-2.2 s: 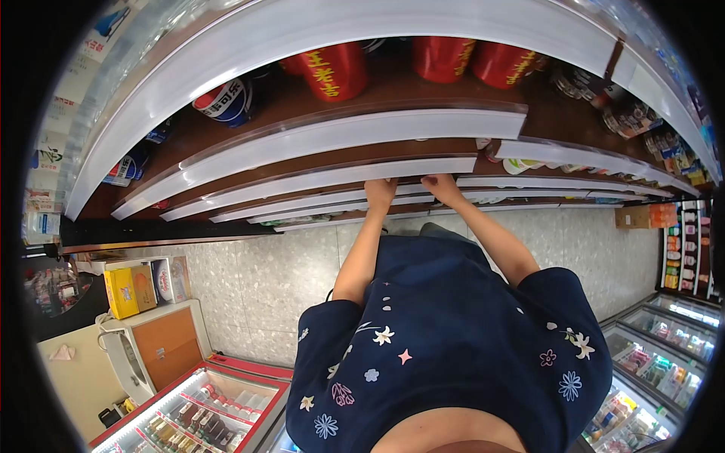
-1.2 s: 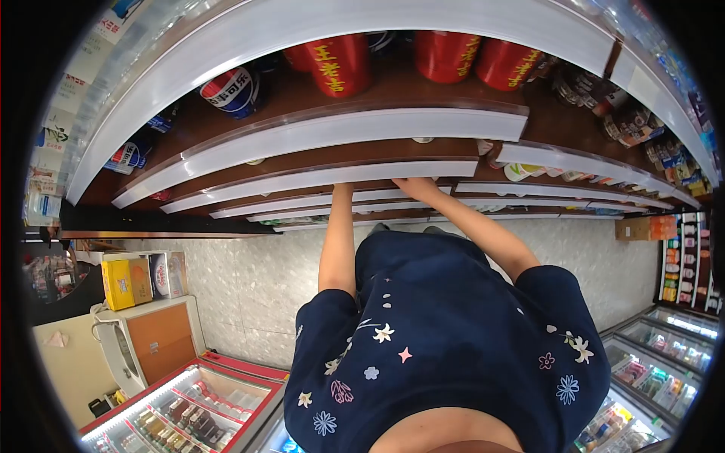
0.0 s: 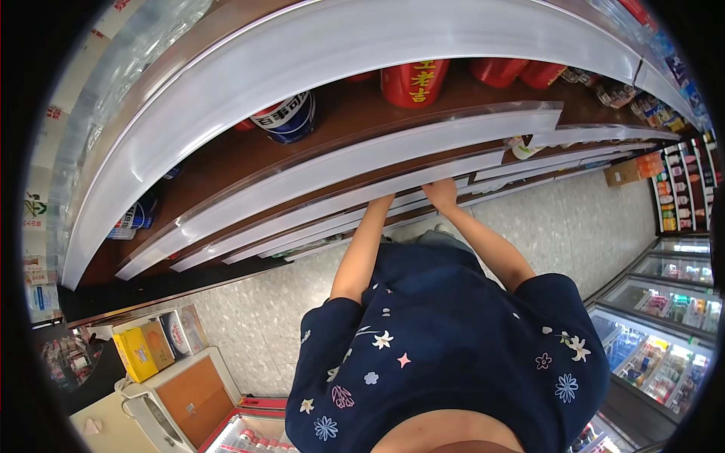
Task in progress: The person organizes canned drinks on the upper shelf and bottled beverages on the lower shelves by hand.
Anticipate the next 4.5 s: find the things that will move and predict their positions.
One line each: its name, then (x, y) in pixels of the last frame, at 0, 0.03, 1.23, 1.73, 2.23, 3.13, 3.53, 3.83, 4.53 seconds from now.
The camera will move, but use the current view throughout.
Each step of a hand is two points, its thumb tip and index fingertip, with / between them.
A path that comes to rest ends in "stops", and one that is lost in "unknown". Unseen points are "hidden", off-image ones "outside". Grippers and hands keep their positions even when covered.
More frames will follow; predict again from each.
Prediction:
left hand: (397, 167)/(393, 156) (395, 166)/(391, 156) (350, 200)/(340, 185) (345, 204)/(333, 194) (364, 198)/(356, 193) (318, 204)/(306, 203) (337, 194)/(331, 185) (349, 183)/(344, 174) unknown

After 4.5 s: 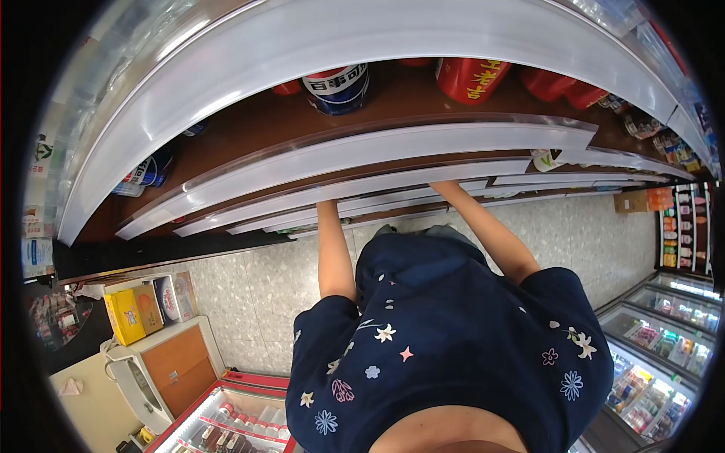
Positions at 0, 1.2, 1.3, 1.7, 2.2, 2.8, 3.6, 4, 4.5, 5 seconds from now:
pale green drink bottle: hidden (362, 222) (372, 223) (439, 194) hidden hidden hidden hidden hidden hidden
right hand: (420, 161)/(422, 145) (359, 176)/(360, 171) (364, 179)/(365, 171) (414, 197)/(418, 180) (440, 204)/(437, 198) (392, 197)/(393, 187) (351, 171)/(358, 157) (347, 166)/(352, 152) (390, 181)/(397, 163) (385, 200)/(397, 202)

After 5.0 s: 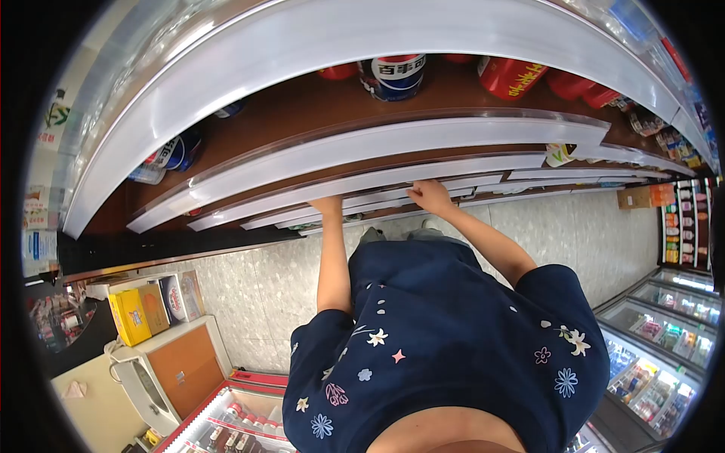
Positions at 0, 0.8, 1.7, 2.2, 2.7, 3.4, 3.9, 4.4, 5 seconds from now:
pale green drink bottle: hidden (324, 195) (320, 198) (363, 190) hidden hidden hidden hidden (349, 188)
left hand: (336, 174)/(322, 167) (313, 197)/(309, 185) (315, 206)/(298, 191) (324, 183)/(320, 172) (362, 174)/(360, 162) (283, 179)/(273, 171) (285, 182)/(279, 175) (348, 183)/(344, 173) (277, 180)/(272, 171)
right hand: (407, 193)/(419, 195) (324, 172)/(325, 160) (328, 164)/(329, 157) (363, 193)/(366, 180) (390, 173)/(392, 158) (363, 177)/(366, 164) (354, 219)/(353, 214) (373, 243)/(371, 239) (377, 242)/(376, 236)

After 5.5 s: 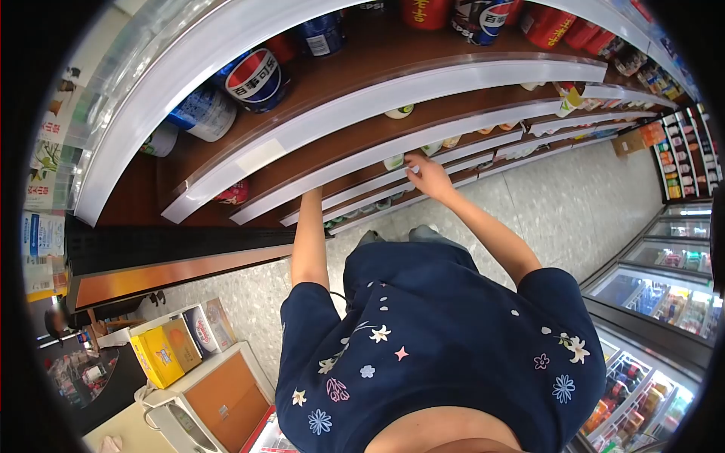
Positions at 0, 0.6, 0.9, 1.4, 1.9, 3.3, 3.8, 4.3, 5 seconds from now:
white bottle with orange label: hidden hidden hidden (350, 179) (377, 170) hidden hidden hidden hidden
left hand: (318, 155)/(312, 146) (334, 179)/(324, 166) (336, 177)/(326, 164) (351, 181)/(345, 167) (380, 167)/(373, 154) (289, 190)/(281, 186) (325, 182)/(317, 164) (295, 170)/(285, 157) (335, 183)/(331, 170)
right hand: (408, 172)/(409, 162) (369, 157)/(372, 142) (341, 150)/(346, 137) (371, 175)/(375, 168) (384, 162)/(386, 153) (341, 188)/(342, 185) (330, 172)/(336, 153) (343, 159)/(348, 145) (351, 162)/(355, 147)

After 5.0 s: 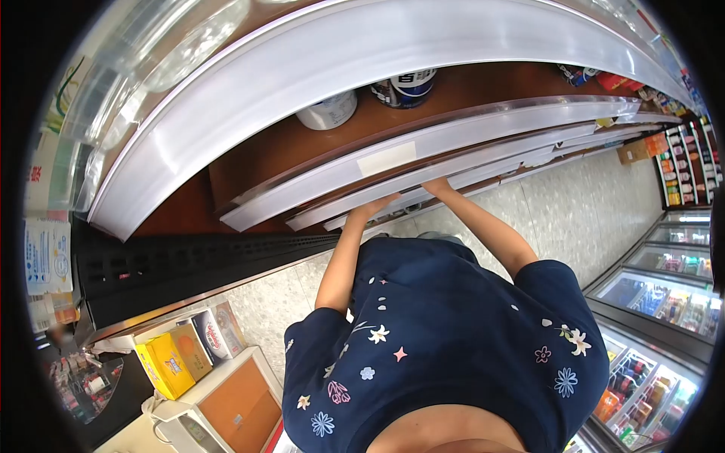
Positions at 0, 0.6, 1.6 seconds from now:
white bottle with orange label: hidden (408, 191) (427, 185)
left hand: (396, 189)/(390, 175) (398, 198)/(395, 182) (431, 186)/(423, 171)
right hand: (412, 168)/(415, 153) (415, 173)/(414, 162) (426, 177)/(433, 166)

